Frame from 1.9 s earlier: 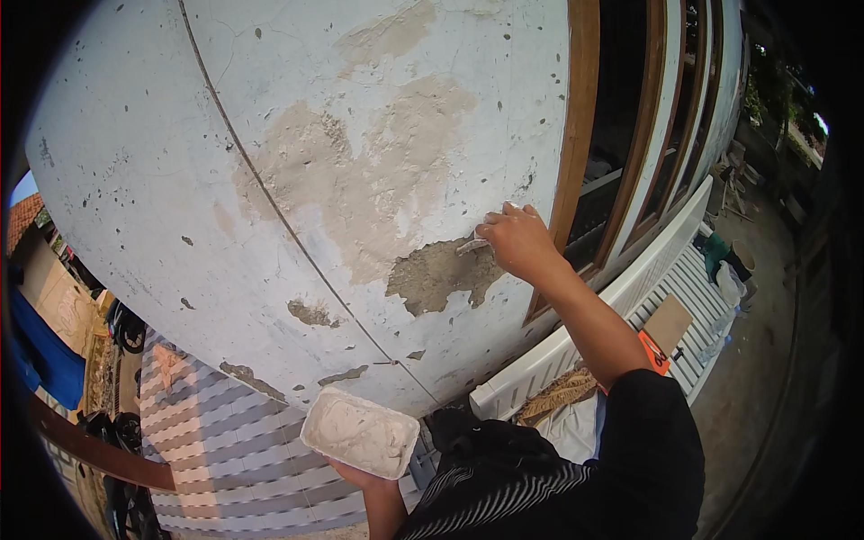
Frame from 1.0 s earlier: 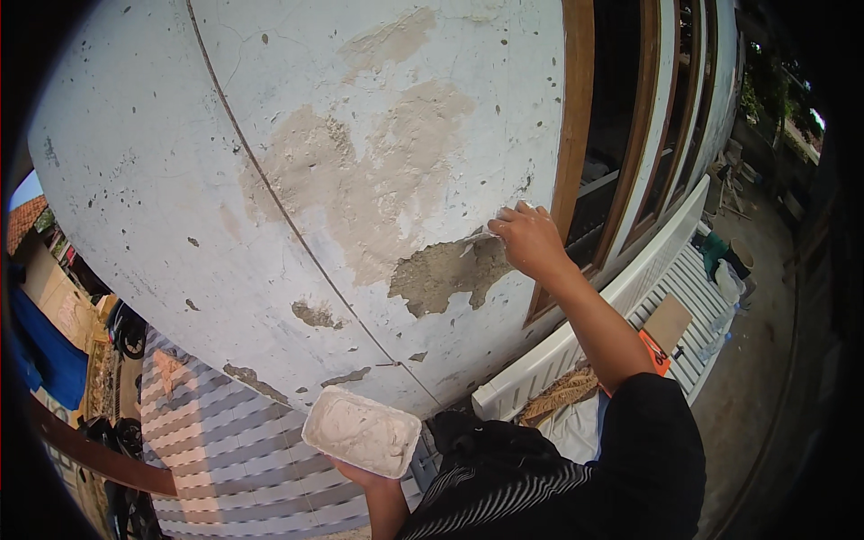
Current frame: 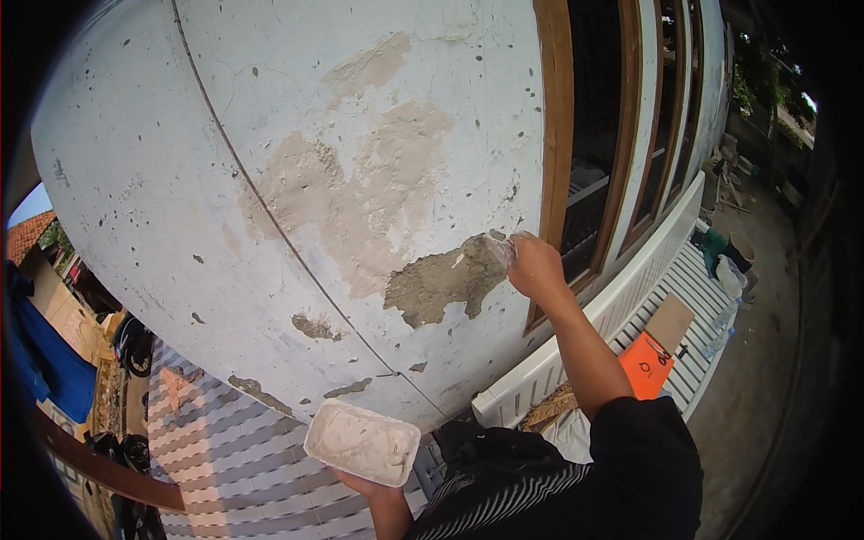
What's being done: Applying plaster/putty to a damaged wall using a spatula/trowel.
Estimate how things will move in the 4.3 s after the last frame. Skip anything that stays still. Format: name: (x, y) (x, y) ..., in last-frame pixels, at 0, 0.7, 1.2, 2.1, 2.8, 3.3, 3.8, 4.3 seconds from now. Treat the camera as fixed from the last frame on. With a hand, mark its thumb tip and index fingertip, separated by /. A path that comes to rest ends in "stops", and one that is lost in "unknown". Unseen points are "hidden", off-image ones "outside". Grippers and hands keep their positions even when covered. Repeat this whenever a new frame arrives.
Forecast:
putty knife with red handle: (504, 251) (520, 239) (521, 243) (529, 247) (542, 253) (538, 251) (536, 255) (533, 247)
right hand: (520, 255)/(517, 246) (529, 243)/(530, 237) (530, 242)/(530, 233) (539, 251)/(539, 243) (549, 252)/(549, 247) (548, 246)/(548, 241) (546, 250)/(546, 247) (547, 243)/(547, 239)

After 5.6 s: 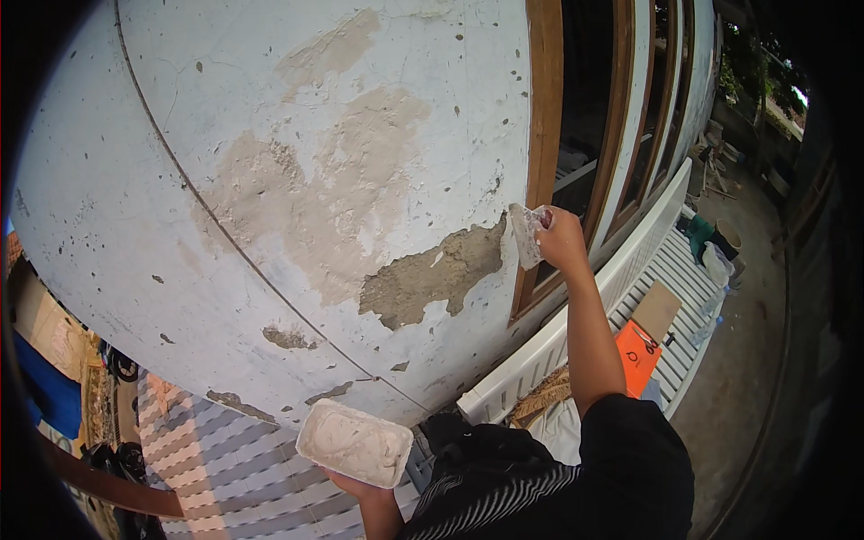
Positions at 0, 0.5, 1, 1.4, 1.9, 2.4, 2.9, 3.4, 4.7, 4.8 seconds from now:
putty knife with red handle: (528, 231) (529, 233) (523, 243) (524, 238) (523, 256) (523, 259) (530, 258) (526, 261) (524, 257) (519, 261)
right hand: (538, 228)/(537, 222) (538, 228)/(537, 223) (533, 239)/(533, 234) (534, 232)/(533, 228) (530, 252)/(530, 249) (532, 258)/(531, 251) (538, 257)/(535, 249) (535, 257)/(532, 252) stops

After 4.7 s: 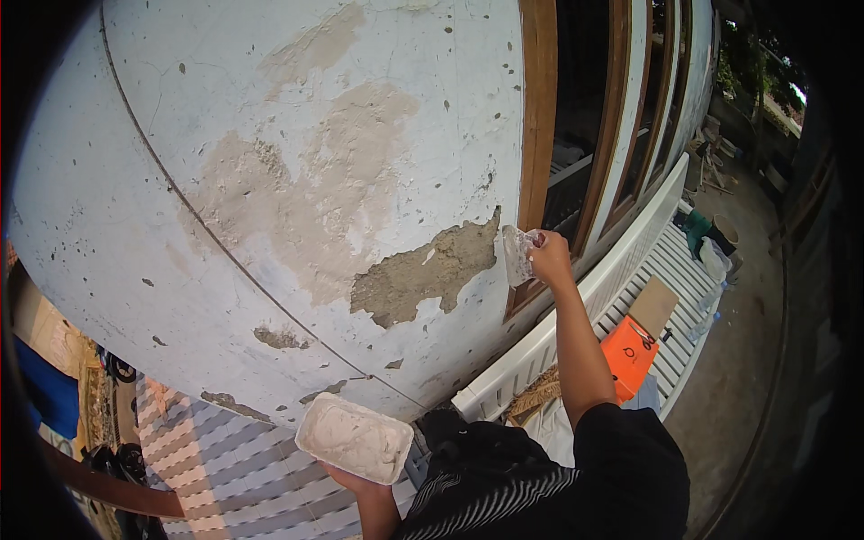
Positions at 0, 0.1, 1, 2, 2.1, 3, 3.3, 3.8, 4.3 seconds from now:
putty knife with red handle: (518, 252) (514, 257) (527, 243) (521, 239) (516, 239) (525, 236) (521, 233) stops
right hand: (529, 249)/(527, 242) (524, 251)/(523, 243) (533, 240)/(531, 234) (527, 237)/(527, 230) (530, 234)/(529, 228) (530, 233)/(531, 226) (533, 228)/(532, 220) stops

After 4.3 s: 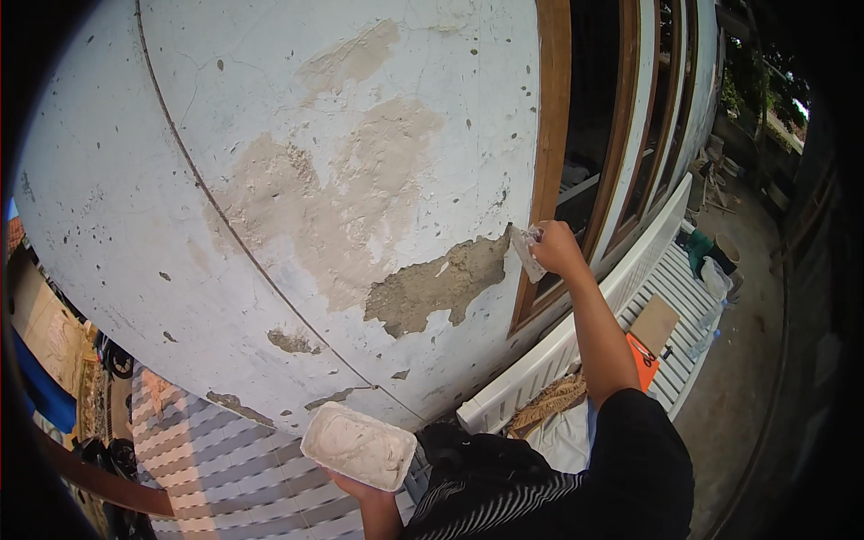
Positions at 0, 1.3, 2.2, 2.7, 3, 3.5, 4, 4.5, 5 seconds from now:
putty knife with red handle: (528, 248) (489, 287) (485, 271) (491, 257) (500, 258) (485, 273) (508, 260) (502, 263) (517, 255)
right hand: (538, 241)/(539, 235) (500, 284)/(494, 285) (490, 280)/(494, 276) (493, 276)/(496, 276) (502, 275)/(503, 275) (491, 290)/(495, 294) (507, 277)/(504, 284) (501, 276)/(501, 283) (511, 271)/(504, 277)

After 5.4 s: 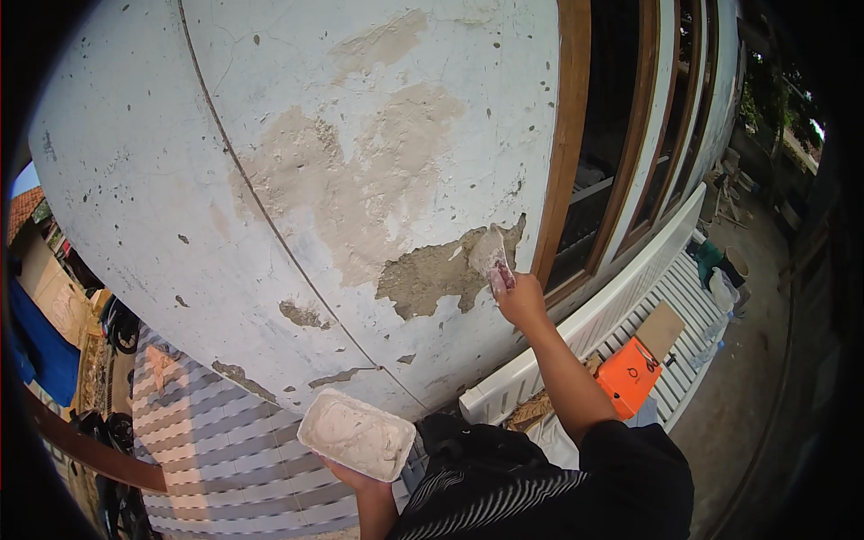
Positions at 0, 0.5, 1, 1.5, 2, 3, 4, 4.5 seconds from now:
putty knife with red handle: (493, 258) (513, 252) (489, 266) (497, 263) (512, 277) (495, 262) (500, 264) (483, 271)
right hand: (496, 275)/(504, 287) (507, 269)/(506, 283) (491, 280)/(500, 292) (500, 280)/(505, 292) (509, 290)/(512, 302) (496, 281)/(495, 291) (487, 282)/(488, 297) (474, 288)/(480, 302)

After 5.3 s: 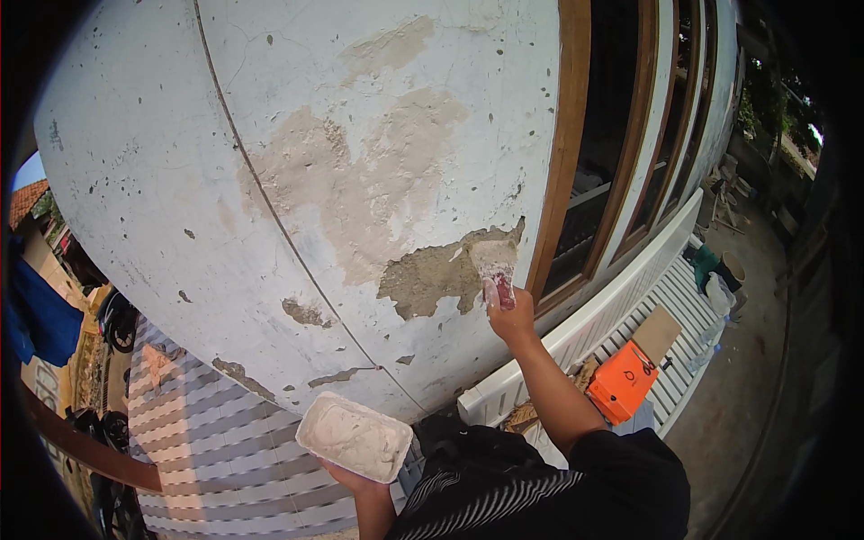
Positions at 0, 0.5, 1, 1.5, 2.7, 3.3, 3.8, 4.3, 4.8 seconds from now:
right hand: (492, 287)/(491, 297) (488, 300)/(488, 303) (478, 298)/(483, 308) (485, 285)/(491, 298) (493, 283)/(496, 289) (488, 290)/(494, 300) (497, 293)/(501, 299) stops

